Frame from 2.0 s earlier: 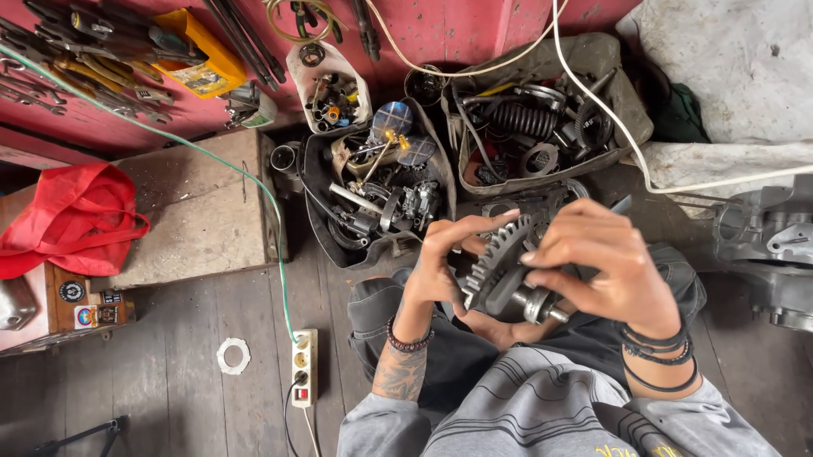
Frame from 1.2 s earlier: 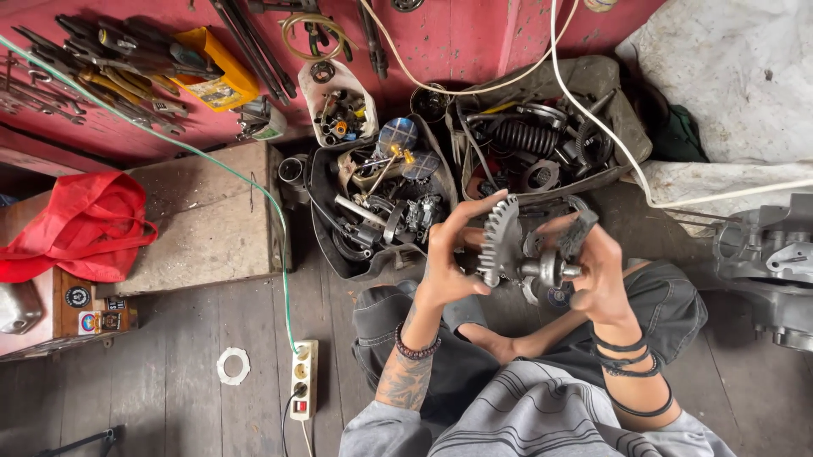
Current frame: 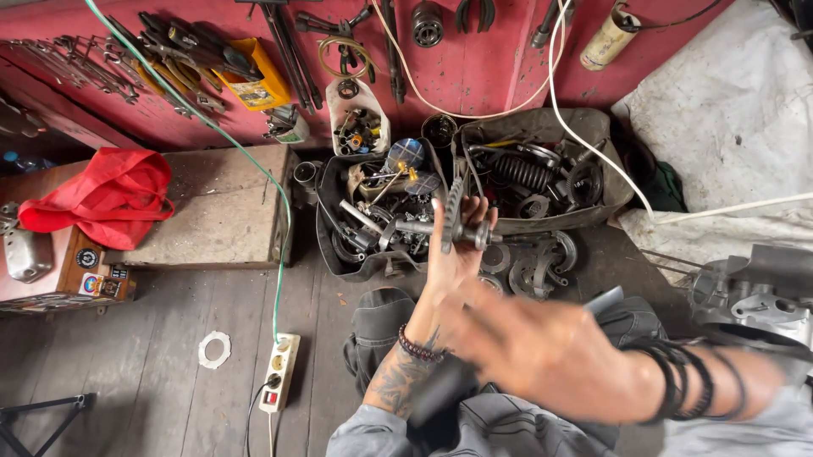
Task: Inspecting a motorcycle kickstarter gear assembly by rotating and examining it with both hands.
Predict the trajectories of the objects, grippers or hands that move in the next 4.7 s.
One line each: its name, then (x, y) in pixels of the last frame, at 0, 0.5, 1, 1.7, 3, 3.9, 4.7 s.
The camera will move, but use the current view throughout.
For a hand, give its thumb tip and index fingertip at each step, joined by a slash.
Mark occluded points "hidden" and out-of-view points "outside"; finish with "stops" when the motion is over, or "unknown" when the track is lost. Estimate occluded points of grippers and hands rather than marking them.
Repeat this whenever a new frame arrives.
metal kickstarter sector gear with shaft: (455, 225) (463, 216) (458, 240) (480, 270) (516, 272) (511, 258) (509, 248)
flat metal file wrapped in dark sandpaper: (508, 349) (523, 400) outside (540, 287) (564, 282) (558, 262) (550, 283)
left hand: (433, 202)/(465, 199) (454, 207)/(480, 202) (442, 229)/(461, 219) (494, 276)/(460, 235) (539, 306)/(525, 222) (533, 303)/(525, 214) (526, 290)/(509, 200)

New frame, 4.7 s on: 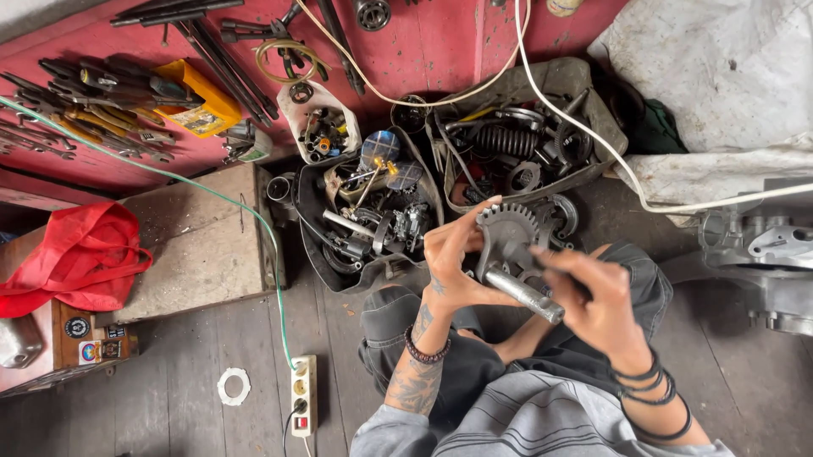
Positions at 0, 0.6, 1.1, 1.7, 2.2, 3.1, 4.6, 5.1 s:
metal kickstarter sector gear with shaft: (511, 250) (512, 251) (514, 250) (513, 251) (518, 258) (542, 264) (562, 229) (556, 235)
flat metal file wrapped in dark sandpaper: (559, 272) (555, 273) (559, 270) (578, 270) (559, 283) (646, 313) (771, 102) (698, 144)
left hand: (538, 292)/(501, 197) (538, 292)/(499, 200) (544, 295)/(507, 201) (541, 289)/(500, 200) (546, 296)/(505, 206) (573, 303)/(529, 207) (592, 268)/(554, 177) (578, 251)/(538, 187)
right hand: (545, 265)/(533, 259) (540, 269)/(532, 260) (543, 267)/(535, 253) (572, 285)/(571, 261) (555, 294)/(559, 274) (650, 313)/(629, 286) (740, 66)/(734, 53) unknown

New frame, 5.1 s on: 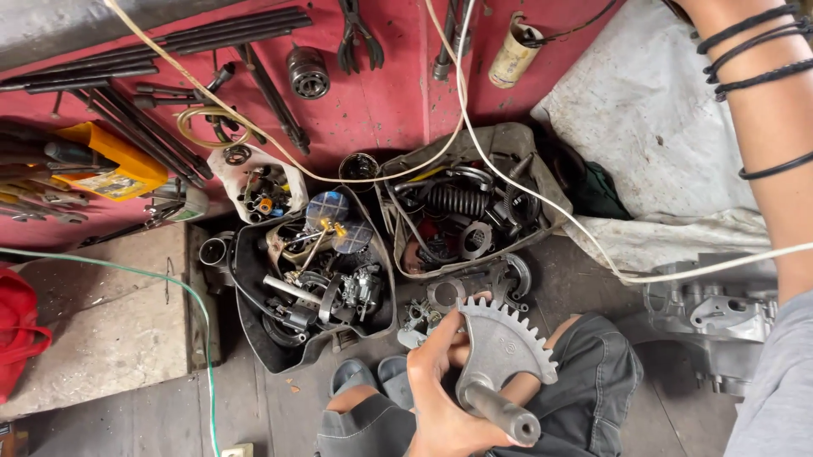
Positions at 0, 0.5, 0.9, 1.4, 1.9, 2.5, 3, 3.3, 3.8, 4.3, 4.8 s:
metal kickstarter sector gear with shaft: (499, 363) (491, 364) (480, 377) (484, 438) (460, 452) outside (460, 420) (468, 396) (435, 371) (466, 373) (452, 370)
flat metal file wrapped in dark sandpaper: (633, 228) (585, 254) (553, 271) (548, 396) (499, 416) (524, 409) (500, 392) (499, 396) (511, 396) (507, 396) (510, 380)
left hand: (523, 381)/(478, 307) (523, 374)/(440, 313) (511, 396)/(442, 331) outside/(473, 371) outside/(465, 383) outside/(499, 399) outside/(459, 354) (462, 411)/(464, 338) (368, 351)/(458, 338) (466, 350)/(475, 343) (450, 360)/(478, 351)

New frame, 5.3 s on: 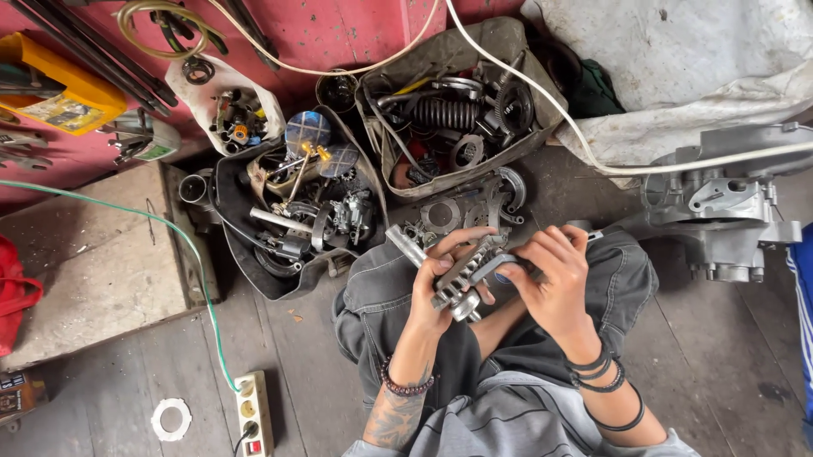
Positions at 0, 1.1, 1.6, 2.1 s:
flat metal file wrapped in dark sandpaper: (523, 260) (523, 260) (529, 255) (539, 247)
left hand: (450, 267)/(493, 226) (447, 273)/(496, 229) (460, 278)/(498, 236) (433, 253)/(451, 206)
right hand: (490, 272)/(509, 261) (493, 272)/(511, 261) (491, 252)/(507, 249) (545, 256)/(535, 261)

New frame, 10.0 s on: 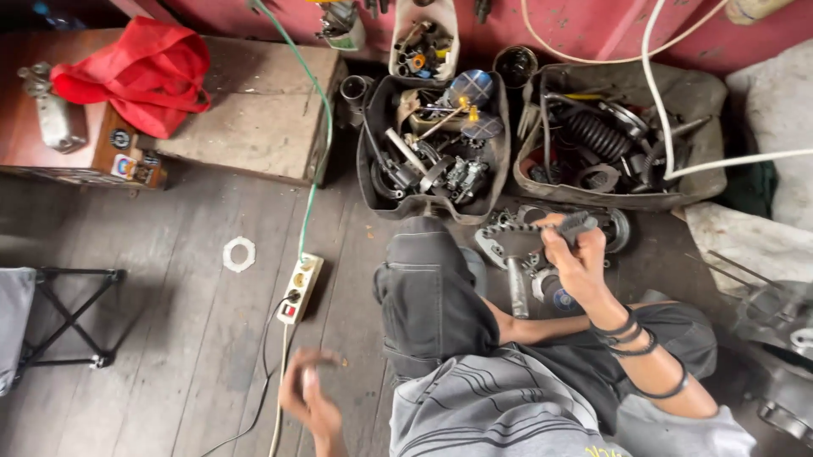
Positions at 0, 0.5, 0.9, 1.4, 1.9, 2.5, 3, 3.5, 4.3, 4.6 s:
metal kickstarter sector gear with shaft: (521, 249) (591, 227) (569, 219) (534, 203) (507, 133) (507, 122) (525, 142) (552, 207) (540, 244) (587, 254)
flat metal file wrapped in dark sandpaper: (575, 227) (689, 225) (629, 204) (591, 208) (557, 137) (551, 128) (553, 181) (605, 220) (573, 275) (602, 287)
left hand: (316, 370)/(329, 349) (601, 238)/(574, 244) (541, 203)/(537, 211) (500, 184)/(500, 201) (472, 126)/(470, 153) (475, 117)/(474, 145) (491, 133)/(492, 161) (515, 203)/(524, 209) (512, 227)/(529, 225) (546, 231)/(551, 246)
right hand: (552, 234)/(541, 228) (635, 214)/(622, 209) (642, 221)/(647, 197) (569, 207)/(581, 206) (541, 146)/(552, 141) (533, 131)/(546, 129) (533, 180)/(548, 174) (564, 218)/(584, 220) (548, 264)/(572, 271) (584, 263)/(598, 271)

